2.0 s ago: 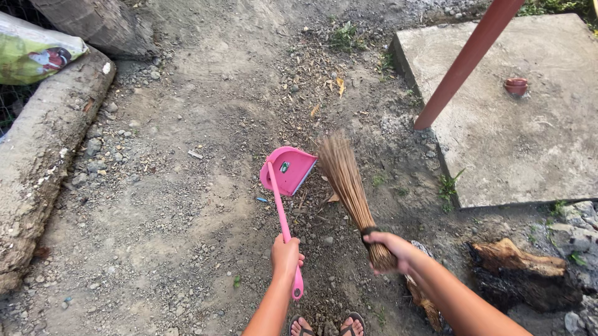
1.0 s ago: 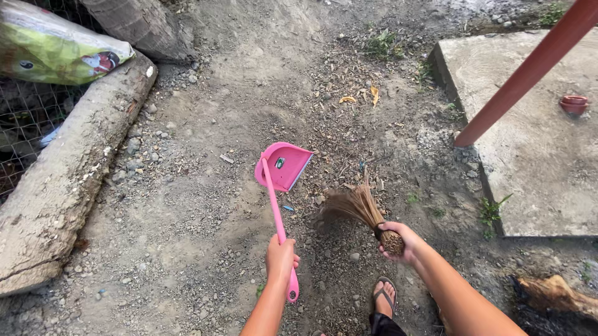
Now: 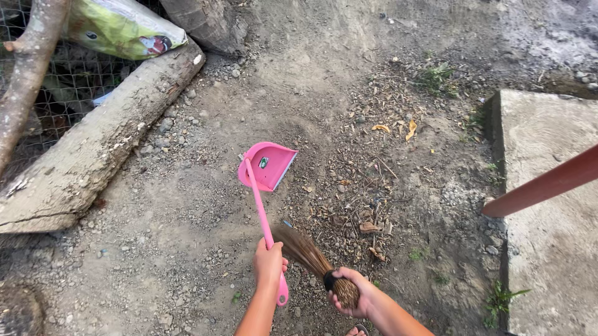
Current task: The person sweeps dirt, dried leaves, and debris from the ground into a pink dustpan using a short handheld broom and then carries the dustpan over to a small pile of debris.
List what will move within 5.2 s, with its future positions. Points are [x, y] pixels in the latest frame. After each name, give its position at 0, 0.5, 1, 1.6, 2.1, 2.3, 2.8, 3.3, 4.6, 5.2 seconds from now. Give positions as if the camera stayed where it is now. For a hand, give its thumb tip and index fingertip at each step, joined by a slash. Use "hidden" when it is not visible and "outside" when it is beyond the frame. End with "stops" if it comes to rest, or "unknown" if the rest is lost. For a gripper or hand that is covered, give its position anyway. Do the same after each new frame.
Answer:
pink long-handled dustpan: [265, 171] [265, 174] [271, 167] [307, 168] [330, 164] [338, 164] [345, 164] [338, 148] [309, 114] [287, 111]
short brown stick broom: [316, 262] [334, 251] [373, 229] [399, 245] [425, 233] [433, 268] [425, 261] [427, 201] [355, 183] [340, 175]
left hand: [279, 244]/[275, 240] [282, 244]/[279, 242] [286, 241]/[283, 238] [313, 244]/[308, 239] [330, 238]/[326, 232] [336, 237]/[331, 231] [340, 235]/[335, 228] [327, 215]/[324, 210] [293, 175]/[292, 172] [278, 170]/[277, 166]
right hand: [334, 274]/[329, 283] [345, 271]/[342, 279] [376, 258]/[376, 268] [414, 273]/[414, 284] [435, 272]/[437, 281] [458, 269]/[456, 285] [457, 274]/[447, 292] [433, 234]/[430, 244] [358, 203]/[355, 214] [341, 190]/[337, 198]

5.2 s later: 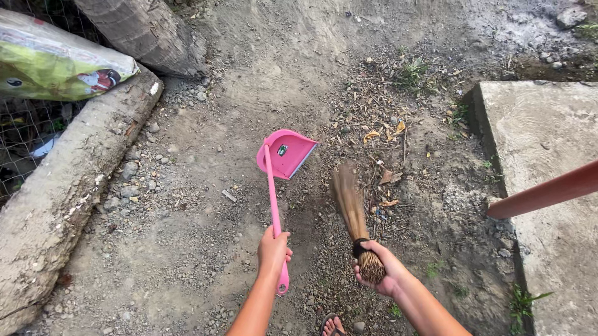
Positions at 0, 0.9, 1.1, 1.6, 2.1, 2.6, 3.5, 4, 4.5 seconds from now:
pink long-handled dustpan: [283, 159] [304, 151] [306, 153] [325, 155] [337, 150] [352, 155] [328, 175] [321, 157] [330, 147]
short brown stick broom: [357, 224] [384, 208] [385, 216] [416, 211] [417, 210] [441, 280] [389, 259] [383, 242] [398, 229]
left hand: [286, 233]/[282, 226] [297, 227]/[293, 221] [304, 228]/[299, 221] [316, 231]/[312, 223] [327, 225]/[321, 217] [339, 230]/[334, 222] [327, 260]/[327, 254] [309, 239]/[306, 228] [319, 223]/[315, 214]
right hand: [363, 243]/[358, 252] [395, 222]/[393, 231] [390, 242]/[386, 251] [425, 241]/[423, 249] [426, 230]/[423, 238] [465, 271]/[461, 284] [403, 276]/[405, 285] [398, 247]/[399, 257] [416, 238]/[414, 250]

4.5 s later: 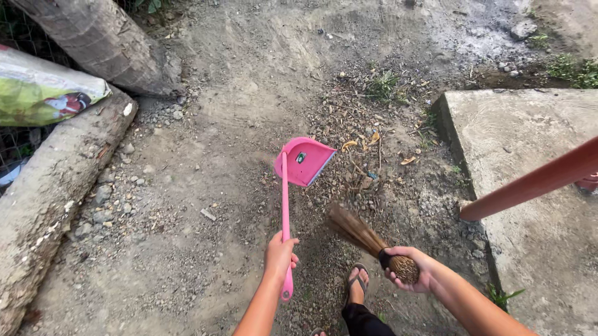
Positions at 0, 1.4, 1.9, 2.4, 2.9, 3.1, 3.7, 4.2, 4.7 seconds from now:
pink long-handled dustpan: [302, 165] [375, 98] [386, 80] [411, 75] [411, 69] [402, 63] [379, 59] [378, 59] [359, 58]
short brown stick broom: [371, 243] [421, 172] [403, 145] [425, 145] [425, 157] [398, 138] [387, 141] [378, 139] [367, 117]
left hand: [294, 241]/[290, 232] [349, 149]/[346, 146] [350, 123]/[351, 122] [361, 117]/[360, 115] [360, 112]/[360, 110] [357, 109]/[357, 109] [345, 104]/[344, 103] [343, 102]/[342, 103] [332, 101]/[329, 101]
right hand: [388, 250]/[387, 262] [421, 178]/[412, 190] [408, 163]/[399, 173] [409, 150]/[406, 157] [397, 159]/[392, 168] [386, 145]/[381, 154] [381, 133]/[375, 140] [371, 134]/[364, 142] [358, 127]/[352, 135]

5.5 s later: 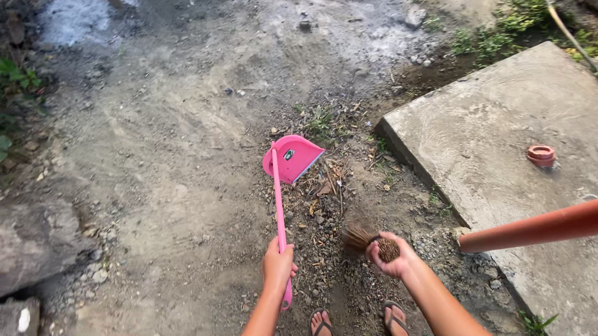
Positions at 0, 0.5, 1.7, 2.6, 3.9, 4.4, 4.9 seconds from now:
pink long-handled dustpan: [290, 163] [289, 176] [259, 222] [247, 202] [226, 155] [216, 143] [223, 117]
short brown stick broom: [370, 245] [379, 236] [361, 229] [339, 222] [295, 197] [299, 175] [305, 154]
left hand: [291, 246]/[284, 237] [312, 259]/[304, 249] [310, 296]/[295, 293] [291, 274]/[279, 271] [250, 223]/[243, 221] [243, 214]/[236, 211] [245, 193]/[240, 187]
right hand: [379, 232]/[371, 243] [412, 260]/[412, 270] [375, 245]/[378, 252] [355, 234]/[356, 244] [308, 202]/[309, 214] [303, 186]/[305, 195] [311, 159]/[311, 168]

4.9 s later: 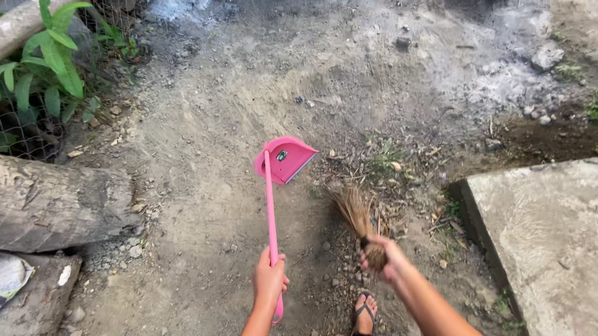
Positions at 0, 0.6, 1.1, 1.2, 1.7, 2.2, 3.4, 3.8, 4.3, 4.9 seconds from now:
pink long-handled dustpan: [283, 164] [283, 146] [284, 136] [291, 135] [342, 139] [366, 134] [371, 121] [387, 113] [408, 104] [419, 98]
short brown stick broom: [362, 227] [362, 208] [353, 193] [361, 204] [415, 264] [404, 246] [422, 220] [453, 230] [455, 233] [456, 225]
left hand: [280, 261]/[278, 248] [289, 233]/[288, 226] [285, 213]/[280, 207] [288, 207]/[282, 200] [313, 197]/[312, 191] [329, 190]/[328, 183] [328, 178]/[326, 172] [346, 167]/[342, 162] [368, 157]/[364, 154] [370, 144]/[369, 141]
right hand: [367, 237]/[363, 244] [369, 215]/[365, 222] [367, 201]/[363, 211] [372, 216]/[366, 227] [404, 275]/[400, 282] [410, 281]/[404, 290] [406, 231]/[407, 237] [441, 250]/[448, 251] [474, 271]/[483, 269] [461, 253]/[472, 252]

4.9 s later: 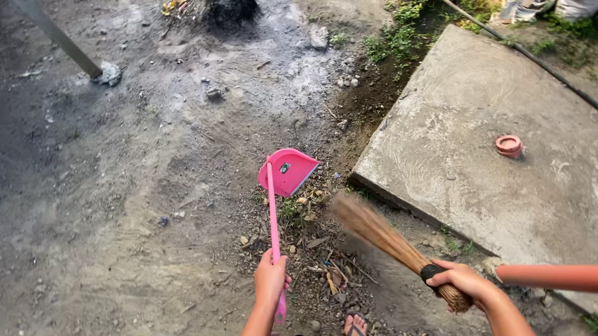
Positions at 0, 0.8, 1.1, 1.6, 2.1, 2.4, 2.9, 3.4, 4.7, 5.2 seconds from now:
pink long-handled dustpan: [285, 176] [286, 203] [296, 216] [291, 228] [269, 227] [261, 225] [255, 223] [256, 218] [254, 210] [249, 211]
short brown stick broom: [401, 250] outside outside outside [297, 335] outside [272, 322] [279, 310] [248, 274] [260, 308]
left hand: [284, 257]/[279, 250] [249, 278]/[250, 267] [254, 293]/[253, 281] [248, 302]/[248, 291] [235, 263]/[235, 267] [240, 239]/[236, 253] [231, 239]/[226, 248] [249, 229]/[244, 224] [243, 215]/[242, 210] [229, 216]/[229, 220]
right hand: [428, 279]/[428, 261] outside outside outside outside outside outside [255, 330]/[272, 323] [223, 314]/[252, 296] outside

